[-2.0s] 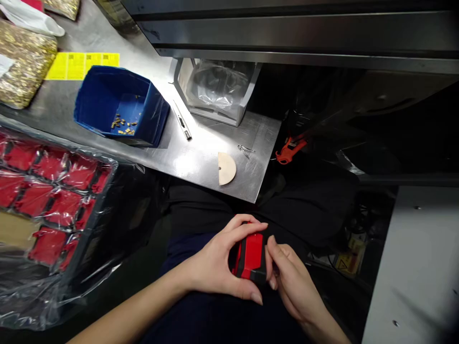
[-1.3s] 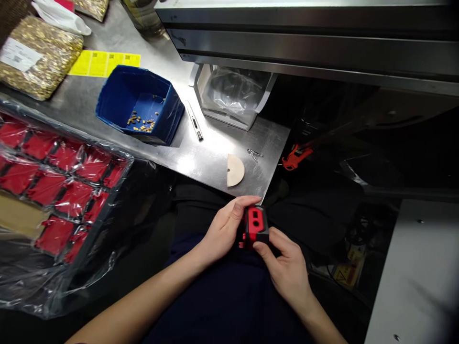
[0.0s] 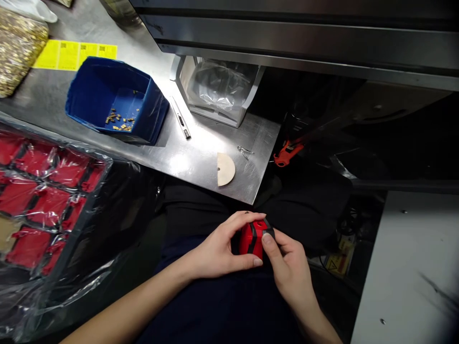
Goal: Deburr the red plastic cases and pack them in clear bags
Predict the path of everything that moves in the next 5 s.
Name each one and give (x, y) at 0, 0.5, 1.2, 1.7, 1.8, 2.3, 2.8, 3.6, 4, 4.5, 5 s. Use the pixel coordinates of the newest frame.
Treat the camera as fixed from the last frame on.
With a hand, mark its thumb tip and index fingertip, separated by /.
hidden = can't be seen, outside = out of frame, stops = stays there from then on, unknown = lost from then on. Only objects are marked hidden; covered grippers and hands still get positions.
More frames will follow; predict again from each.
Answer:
red and black plastic case: (254, 239) (251, 241) (250, 236) (263, 215) (262, 216) (262, 215) (225, 223) (192, 257) stops
cream half-round felt pad: (225, 169) (225, 169) (225, 169) (225, 169) (225, 169) (225, 169) (225, 169) (226, 222) (212, 260) (242, 256) (250, 244)
left hand: (263, 269)/(266, 218) (264, 268)/(266, 219) (255, 215)/(262, 211) (264, 253)/(263, 188) (268, 249)/(270, 187) (263, 216)/(266, 189) (210, 192)/(227, 187) (181, 223)/(197, 221) (188, 224)/(201, 224) stops
right hand: (262, 235)/(252, 238) (262, 226)/(262, 252) (256, 233)/(252, 256) (275, 203)/(269, 221) (274, 204)/(268, 219) (277, 205)/(269, 214) (245, 210)/(233, 232) (222, 224)/(221, 225) (224, 269)/(214, 255) (225, 246)/(229, 252) (243, 228)/(240, 227)

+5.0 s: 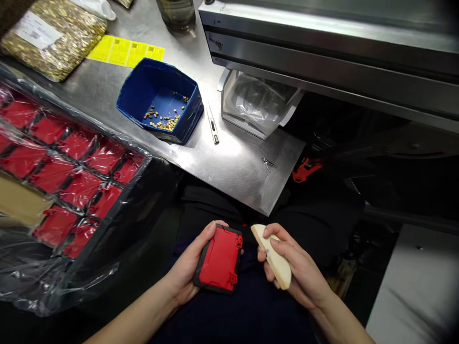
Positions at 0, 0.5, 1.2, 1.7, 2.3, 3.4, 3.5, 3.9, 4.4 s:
red and black plastic case: (219, 258) (220, 259) (220, 261) (220, 268) (219, 269) (222, 268) (224, 269) (223, 266) (223, 261)
cream half-round felt pad: (273, 255) (268, 248) (258, 270) (239, 278) (236, 275) (243, 274) (247, 280) (243, 268) (238, 265)
left hand: (218, 224)/(227, 228) (217, 225)/(227, 229) (216, 227)/(226, 230) (220, 232)/(230, 236) (221, 233)/(230, 239) (228, 232)/(234, 239) (229, 233)/(234, 238) (228, 230)/(235, 237) (224, 226)/(234, 239)
right hand: (269, 238)/(264, 237) (261, 253)/(252, 242) (259, 277)/(254, 278) (240, 281)/(241, 285) (238, 284)/(235, 286) (244, 283)/(247, 293) (245, 281)/(247, 292) (244, 277)/(244, 281) (239, 273)/(236, 273)

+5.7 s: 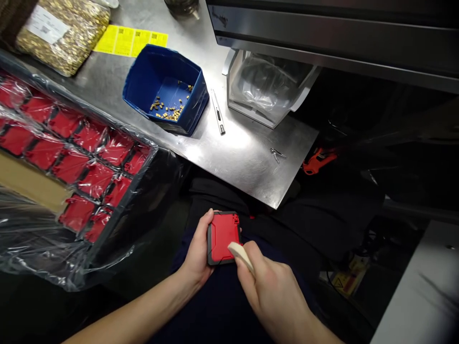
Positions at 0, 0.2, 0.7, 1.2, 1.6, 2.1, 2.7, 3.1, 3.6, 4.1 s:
red and black plastic case: (224, 238) (224, 238) (224, 244) (223, 251) (226, 250) (217, 243) (213, 235) (200, 226) (198, 230) (210, 239)
cream half-round felt pad: (242, 255) (241, 267) (275, 243) (248, 257) (239, 259) (233, 158) stops
orange air blow gun: (318, 161) (318, 161) (318, 161) (318, 161) (318, 161) (318, 161) (309, 166) (294, 229) (238, 243) (258, 241)
left hand: (215, 210)/(231, 218) (216, 210)/(233, 220) (214, 213)/(228, 220) (220, 215)/(230, 225) (223, 213)/(234, 224) (212, 220)/(219, 211) (209, 214)/(219, 204) (199, 211)/(203, 195) (191, 220)/(199, 200) (204, 257)/(222, 210)
right hand: (240, 262)/(240, 266) (237, 270)/(234, 268) (269, 251)/(267, 245) (245, 260)/(246, 265) (241, 264)/(244, 269) (269, 158)/(273, 149) (316, 161)/(311, 158) (309, 232)/(298, 231) (254, 247)/(257, 245) (258, 251)/(281, 249)

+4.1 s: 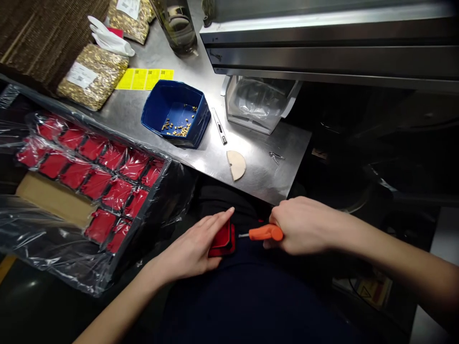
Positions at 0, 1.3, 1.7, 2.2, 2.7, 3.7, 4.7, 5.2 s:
red and black plastic case: (222, 239) (244, 212) (276, 178) stops
orange air blow gun: (266, 233) (315, 173) (308, 163) (320, 156) stops
clear plastic bag: hidden hidden hidden hidden hidden (220, 86) (291, 150) (288, 192)
left hand: (218, 256)/(231, 210) (235, 202)/(239, 191) (270, 176)/(263, 165) (263, 123)/(261, 130) (268, 90)/(260, 93) (223, 87)/(217, 98) (282, 142)/(276, 156) (294, 173)/(268, 183)
right hand: (267, 243)/(289, 240) (324, 166)/(314, 162) (316, 158)/(309, 150) (347, 178)/(343, 177) (357, 177)/(346, 177) (339, 177)/(335, 177) (306, 176)/(305, 167) (298, 183)/(314, 199)

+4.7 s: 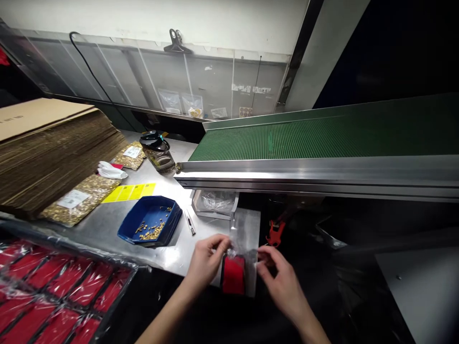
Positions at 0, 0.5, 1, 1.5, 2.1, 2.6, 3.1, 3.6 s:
red and black plastic case: (234, 275) (234, 275) (234, 275) (235, 274) (229, 329) (247, 292) (248, 290) (255, 272)
clear plastic bag: (242, 241) (245, 283) (223, 322) (212, 337) (220, 305) (239, 267) (237, 266) (260, 266)
left hand: (230, 240)/(232, 249) (242, 266)/(228, 277) (204, 337)/(201, 341) (202, 334)/outside (214, 300)/(212, 320) (222, 284)/(227, 282) (236, 287)/(240, 282) (243, 311)/(250, 313)
right hand: (259, 261)/(260, 251) (254, 271)/(268, 285) (232, 314)/(233, 288) (232, 285)/(228, 296) outside (251, 306)/(246, 314) (252, 305)/(250, 311) (258, 289)/(253, 292)

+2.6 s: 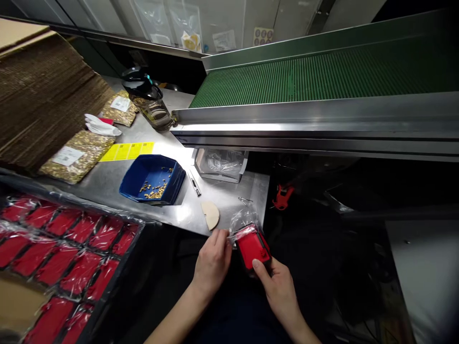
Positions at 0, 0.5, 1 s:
red and black plastic case: (252, 249) (257, 246) (265, 232)
clear plastic bag: (244, 226) (242, 226) (265, 226)
left hand: (227, 240)/(232, 239) (241, 243)/(245, 239) (247, 263)/(254, 264)
right hand: (255, 260)/(250, 264) (256, 258)/(253, 262) (263, 246)/(257, 247)

